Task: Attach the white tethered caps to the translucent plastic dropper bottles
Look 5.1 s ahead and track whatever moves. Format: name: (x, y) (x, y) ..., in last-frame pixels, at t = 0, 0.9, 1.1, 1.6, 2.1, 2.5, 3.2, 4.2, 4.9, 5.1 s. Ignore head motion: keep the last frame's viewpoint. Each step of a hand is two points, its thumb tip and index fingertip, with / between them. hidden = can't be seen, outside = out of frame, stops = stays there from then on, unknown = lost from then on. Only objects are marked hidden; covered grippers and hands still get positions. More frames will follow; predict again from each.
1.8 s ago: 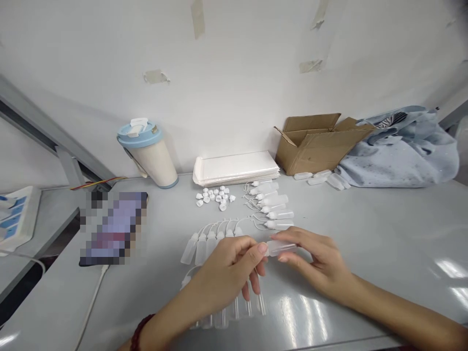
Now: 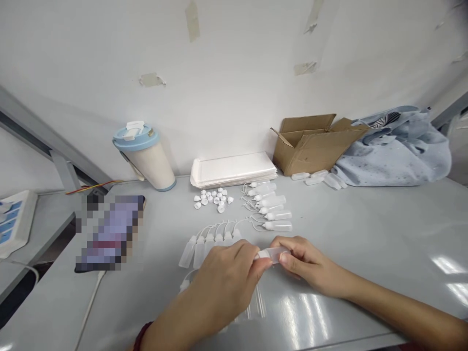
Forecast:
translucent dropper bottle with white cap: (271, 255) (276, 209) (277, 208) (276, 209) stops
translucent dropper bottle with tether: (259, 302) (259, 302) (259, 302) (259, 302) (256, 298) (263, 288) (272, 254) (277, 259) (277, 255) (283, 256)
small white cap: hidden hidden hidden hidden (217, 207) (223, 213) (249, 246) (264, 256) (265, 252) (266, 252)
left hand: (263, 258)/(255, 271) (216, 212)/(224, 210) (214, 214)/(222, 210) (212, 215)/(218, 218) (219, 210)/(219, 209) (228, 214)/(228, 213) (259, 255)/(254, 247) (266, 259)/(268, 261) (268, 255)/(270, 275) (266, 257)/(277, 252)
right hand: (277, 253)/(280, 270) (282, 213)/(272, 204) (281, 214)/(273, 205) (282, 214)/(277, 205) (269, 312)/(253, 305) (265, 309)/(264, 305) (275, 272)/(269, 271) (285, 266)/(287, 264) (284, 260)/(287, 254) (282, 253)/(286, 250)

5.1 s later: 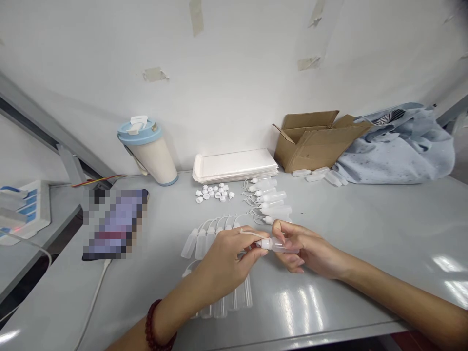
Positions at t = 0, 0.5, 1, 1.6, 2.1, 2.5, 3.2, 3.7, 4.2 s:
translucent dropper bottle with tether: (282, 247) (284, 249) (272, 233) (277, 241) (275, 241) (277, 238) (274, 245) (279, 243) (285, 247)
small white cap: (265, 244) (267, 246) (258, 237) (262, 246) (264, 246) (264, 244) (262, 250) (267, 248) (270, 251)
left hand: (265, 249)/(277, 244) (269, 251)/(263, 268) (256, 228)/(255, 254) (264, 236)/(262, 264) (265, 255)/(262, 255) (267, 244)/(267, 272) (268, 257)/(261, 271) (268, 246)/(267, 276) (271, 255)/(266, 282)
right hand: (281, 245)/(285, 243) (285, 248)/(288, 245) (272, 234)/(266, 232) (282, 241)/(271, 238) (280, 232)/(274, 244) (282, 238)/(271, 232) (281, 238)/(272, 248) (283, 242)/(270, 239) (285, 244)/(276, 250)

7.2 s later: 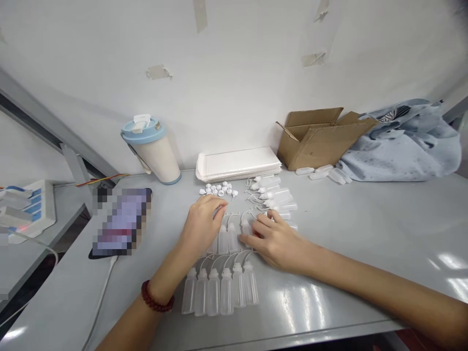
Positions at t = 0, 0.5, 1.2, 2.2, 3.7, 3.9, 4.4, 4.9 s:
translucent dropper bottle with tether: (247, 231) (256, 219) (263, 229) (267, 229) (273, 231) (272, 228) (272, 230) (273, 231)
small white cap: hidden (237, 210) (250, 223) (254, 224) (259, 230) (256, 228) (259, 230) (260, 234)
left hand: (222, 206)/(230, 207) (240, 211)/(240, 210) (251, 223)/(253, 220) (255, 222)/(257, 236) (261, 227)/(260, 242) (259, 232)/(263, 234) (261, 227)/(260, 247) (266, 236)/(259, 250)
right hand: (253, 238)/(243, 239) (271, 242)/(253, 233) (274, 242)/(267, 243) (276, 228)/(269, 229) (274, 238)/(262, 228) (273, 230)/(263, 228) (277, 234)/(263, 224) (273, 227)/(265, 233)

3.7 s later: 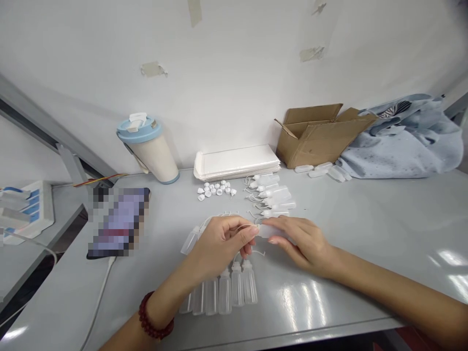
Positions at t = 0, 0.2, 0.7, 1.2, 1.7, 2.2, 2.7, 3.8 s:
translucent dropper bottle with tether: (271, 231) (270, 227) (270, 229) (271, 231) (274, 236) (267, 231) (266, 232) (278, 185)
small white cap: (257, 229) (254, 227) (257, 229) (258, 233) (262, 239) (255, 232) (254, 235) (268, 187)
left hand: (259, 227)/(258, 242) (257, 231)/(261, 234) (259, 226)/(258, 246) (264, 236)/(257, 250) (265, 246)/(261, 250) (261, 234)/(248, 252) (258, 240)/(252, 248) (236, 202)/(237, 210)
right hand: (272, 238)/(260, 228) (271, 230)/(261, 228) (275, 234)/(260, 224) (271, 227)/(263, 232) (269, 217)/(274, 243) (270, 221)/(272, 241) (267, 219)/(286, 236) (286, 182)/(280, 170)

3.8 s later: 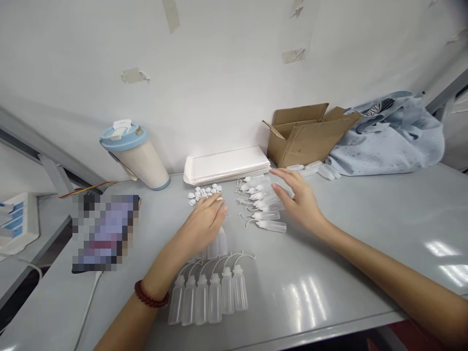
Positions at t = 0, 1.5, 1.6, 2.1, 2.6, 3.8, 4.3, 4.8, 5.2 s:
translucent dropper bottle with tether: (240, 290) (247, 259) (248, 251) (252, 236) (252, 246) (258, 251) (260, 252) (254, 237) (246, 233)
small white cap: hidden hidden (205, 209) (231, 226) (240, 233) (243, 240) (245, 240) (239, 230) (234, 227)
left hand: (226, 207)/(228, 214) (203, 212)/(212, 213) (206, 213)/(213, 211) (236, 227)/(237, 223) (241, 232)/(240, 225) (244, 234)/(243, 225) (247, 233)/(246, 222) (241, 232)/(237, 215) (238, 229)/(233, 216)
right hand: (275, 184)/(268, 172) (249, 269)/(245, 265) (251, 263)/(246, 261) (256, 250)/(253, 254) (263, 254)/(261, 255) (258, 250)/(260, 250) (259, 247)/(261, 248) (254, 233)/(256, 232) (252, 232)/(261, 254)

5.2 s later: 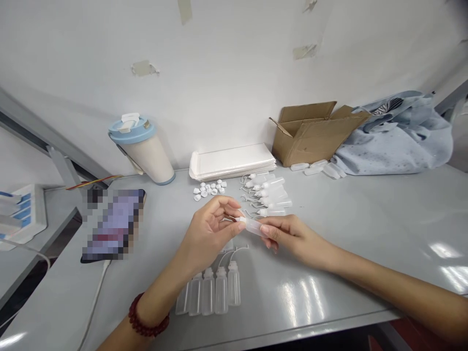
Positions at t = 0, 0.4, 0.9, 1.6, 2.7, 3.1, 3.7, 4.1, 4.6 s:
translucent dropper bottle with tether: (254, 227) (257, 221) (259, 223) (260, 225) (265, 229) (265, 229) (272, 182) stops
small white cap: (242, 221) (244, 217) (246, 222) (246, 225) (252, 230) (251, 232) (259, 181) (260, 179) (259, 183)
left hand: (246, 223)/(241, 210) (241, 209)/(232, 193) (249, 225)/(249, 225) (248, 217)/(243, 245) (252, 225)/(251, 254) (258, 232)/(247, 253) (216, 203)/(219, 198) (199, 202)/(204, 201) (201, 203)/(204, 212)
right hand: (260, 227)/(268, 249) (261, 226)/(258, 231) (266, 217)/(274, 238) (265, 234)/(258, 221) (271, 232)/(259, 223) (271, 226)/(258, 229) (285, 185)/(275, 178) (283, 178)/(275, 170) (286, 183)/(278, 172)

